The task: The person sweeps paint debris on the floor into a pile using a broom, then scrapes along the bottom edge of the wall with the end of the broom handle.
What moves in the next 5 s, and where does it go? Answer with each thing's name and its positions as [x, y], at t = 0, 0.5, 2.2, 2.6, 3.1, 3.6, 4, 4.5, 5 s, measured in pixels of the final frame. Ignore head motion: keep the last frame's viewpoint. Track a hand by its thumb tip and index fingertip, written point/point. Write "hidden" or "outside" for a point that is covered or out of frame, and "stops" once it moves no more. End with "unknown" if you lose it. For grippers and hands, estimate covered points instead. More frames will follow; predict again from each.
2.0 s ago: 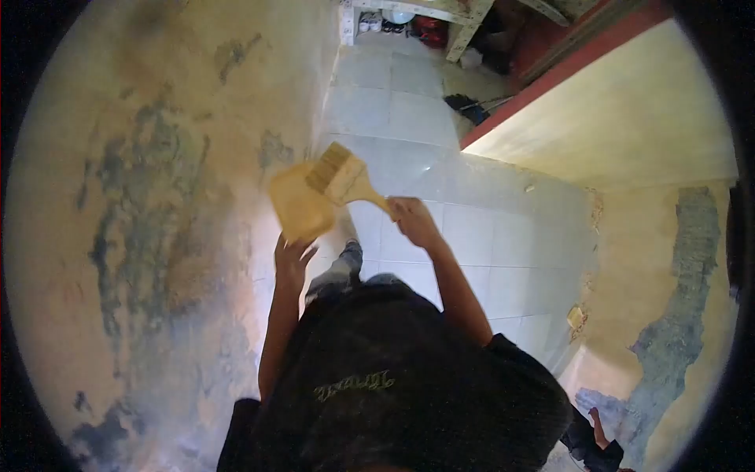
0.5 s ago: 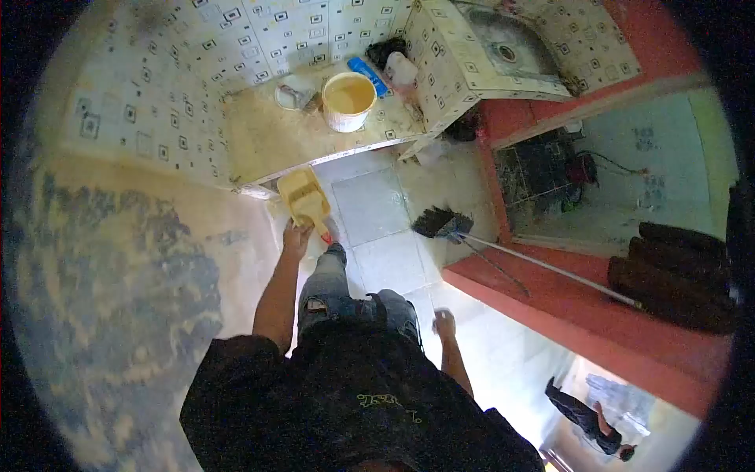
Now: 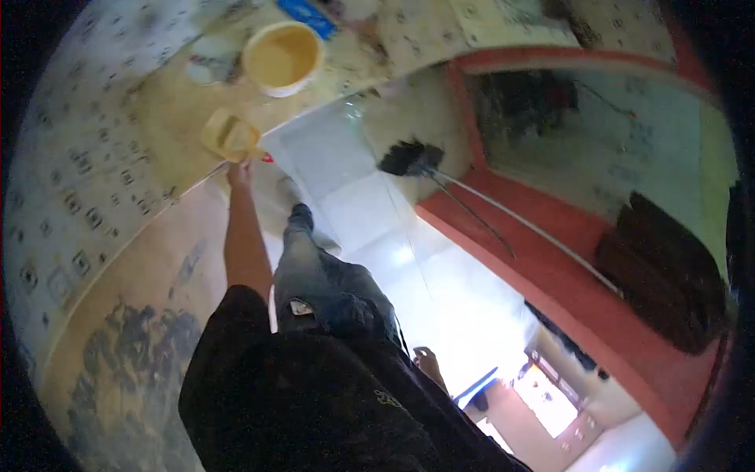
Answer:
yellow plastic tray: [230, 135] [201, 169] hidden hidden hidden hidden hidden hidden hidden
wide wooden paintbrush: [239, 139] [212, 174] hidden hidden hidden hidden hidden hidden hidden
broom with blue head and black bristles: [495, 205] [495, 205] [410, 380] [421, 451] outside outside [438, 462] [436, 464] [434, 467]
left hand: [241, 156]/[238, 153] [242, 214]/[247, 214] [471, 425]/[471, 422] [482, 434]/[481, 430] [501, 395]/[500, 391] [497, 463]/[496, 461] [464, 461]/[461, 463] [433, 465]/[434, 462] [428, 463]/[429, 463]
right hand: [414, 351]/[413, 348] [415, 326]/[414, 327] [435, 384]/[435, 382] [418, 450]/[409, 448] outside outside [442, 462]/[438, 461] outside outside

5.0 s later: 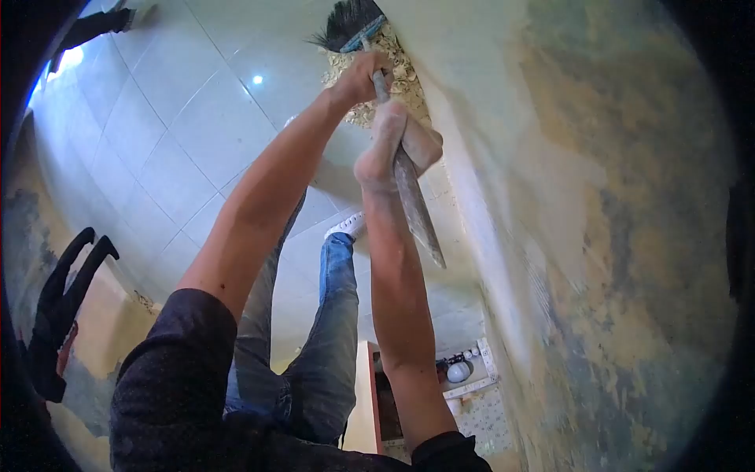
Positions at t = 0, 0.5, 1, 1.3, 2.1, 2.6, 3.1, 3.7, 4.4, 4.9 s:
broom with blue head and black bristles: [385, 100] [412, 179] [451, 293] [457, 314] [379, 140] [432, 243] [426, 353] [345, 66] [426, 224] [455, 302]
pile of beige paint flakes: [383, 83] [378, 104] [404, 204] [432, 252] [448, 248] [448, 248] [448, 248] [448, 248] [448, 248] [448, 261]
left hand: [389, 82]/[383, 80] [417, 157]/[414, 152] [451, 275]/[447, 272] [458, 300]/[453, 297] [370, 109]/[375, 89] [440, 250]/[448, 233] [441, 328]/[446, 319] [363, 60]/[367, 45] [435, 239]/[444, 224] [456, 313]/[464, 299]
right hand: [399, 99]/[382, 134] [443, 246]/[425, 261] [467, 343]/[455, 351] [464, 348]/[454, 355] [389, 210]/[385, 211] [447, 299]/[433, 299] [419, 448]/[425, 442] [316, 133]/[331, 135] [407, 309]/[421, 320] [426, 378]/[437, 387]

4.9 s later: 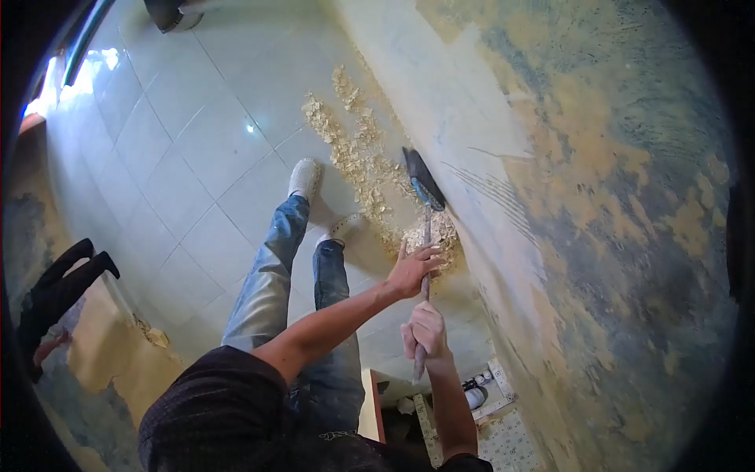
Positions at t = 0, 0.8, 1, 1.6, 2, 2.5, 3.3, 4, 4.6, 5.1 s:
broom with blue head and black bristles: [426, 250] [304, 55] [342, 109] [436, 290] [421, 311] [335, 80] [435, 299] [449, 348] [460, 368] [439, 325]
pile of beige paint flakes: [425, 236] [431, 231] [431, 231] [440, 262] [437, 247] [437, 247] [440, 267] [445, 275] [445, 275] [440, 263]
left hand: [436, 275]/[442, 261] [309, 62]/[318, 51] [343, 117]/[351, 110] [424, 300]/[429, 299] [420, 306]/[420, 296] [338, 76]/[348, 66] [431, 289]/[452, 280] [442, 346]/[459, 343] [447, 374]/[457, 370] [421, 296]/[429, 293]
right hand: [403, 324]/[417, 336] [267, 96]/[280, 99] [311, 146]/[325, 153] [403, 330]/[412, 343] [386, 411]/[410, 409] [360, 95]/[355, 119] [451, 341]/[438, 346] [451, 392]/[441, 395] [458, 420]/[446, 425] [449, 383]/[445, 390]

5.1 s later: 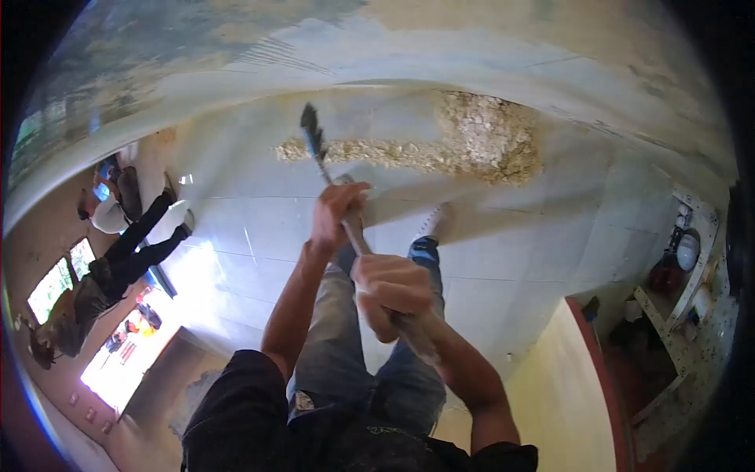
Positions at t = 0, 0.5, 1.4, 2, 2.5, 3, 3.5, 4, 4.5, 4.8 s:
broom with blue head and black bristles: [346, 216] [261, 187] [479, 239] [237, 159] [330, 143] [516, 221] [300, 191] [282, 142] [423, 177] [412, 198]
pile of beige paint flakes: [486, 137] [486, 137] [490, 145] [469, 136] [469, 136] [506, 147] [490, 137] stops
left hand: [363, 199]/[366, 188] [280, 176]/[282, 173] [497, 229]/[494, 228] [253, 153]/[248, 149] [347, 137]/[349, 128] [518, 229]/[515, 220] [301, 175]/[296, 182] [295, 141]/[287, 130] [447, 191]/[446, 176] [440, 234]/[436, 221]
right hand: [354, 289]/[388, 302] [249, 200]/[259, 208] [527, 346]/[523, 363] [244, 163]/[249, 180] [366, 163]/[352, 174] [579, 312]/[563, 329] [334, 252]/[349, 250] [290, 169]/[289, 170] [449, 252]/[451, 259] [446, 340]/[468, 334]

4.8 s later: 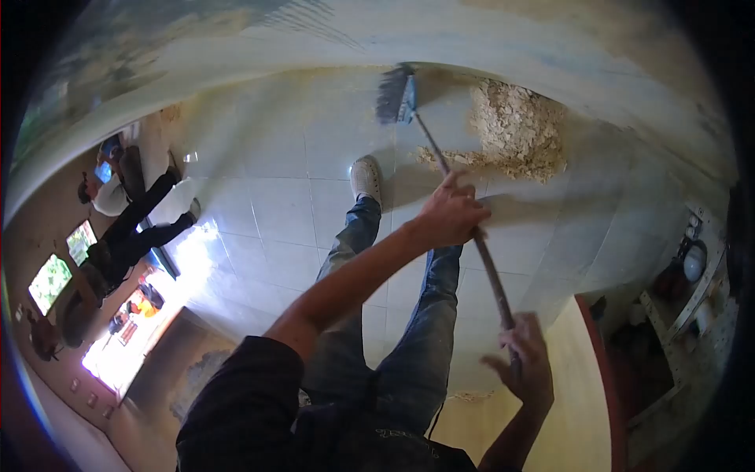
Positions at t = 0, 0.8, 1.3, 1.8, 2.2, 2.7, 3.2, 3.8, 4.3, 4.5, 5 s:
broom with blue head and black bristles: [458, 195] [306, 171] [325, 130] [483, 186] [371, 194] [272, 134] [407, 165] [305, 193] [320, 132] [396, 149] [461, 205]
left hand: [480, 233]/[476, 219] [341, 187]/[350, 165] [359, 138]/[335, 121] [507, 254]/[500, 218] [438, 256]/[424, 241] [318, 144]/[285, 135] [457, 244]/[441, 200] [367, 240]/[354, 226] [364, 155]/[342, 133] [434, 189]/[432, 171] [512, 276]/[497, 262]
right hand: [490, 350]/[511, 344] [382, 240]/[374, 215] [365, 170]/[359, 169] [502, 308]/[506, 288] [460, 320]/[458, 294] [298, 171]/[298, 171] [433, 269]/[439, 250] [366, 303]/[369, 276] [366, 185]/[364, 166] [441, 235]/[435, 224] [509, 339]/[510, 314]

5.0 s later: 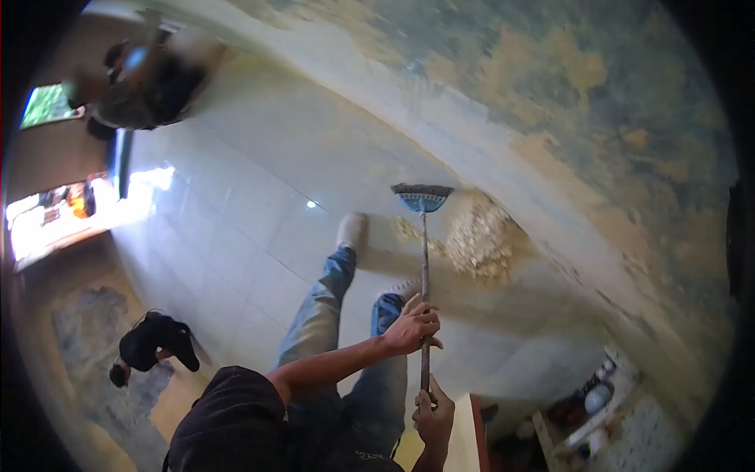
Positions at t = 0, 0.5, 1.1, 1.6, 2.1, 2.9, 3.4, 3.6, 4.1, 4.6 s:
broom with blue head and black bristles: [425, 277] [319, 152] [434, 282] [327, 192] [368, 168] [410, 264] [342, 180] [371, 189] [461, 269] [399, 260]
left hand: [440, 347]/[432, 332] [355, 187]/[346, 177] [417, 356]/[424, 348] [343, 271]/[342, 266] [396, 215]/[382, 183] [422, 351]/[416, 336] [378, 207]/[367, 193] [405, 228]/[397, 206] [477, 299]/[483, 281] [408, 258]/[411, 252]
right hand: [424, 393]/[429, 375] [350, 208]/[352, 203] [402, 372]/[402, 367] [325, 300]/[329, 289] [391, 236]/[387, 244] [401, 381]/[403, 373] [380, 226]/[383, 230] [406, 242]/[404, 245] [510, 384]/[510, 334] [413, 325]/[428, 336]

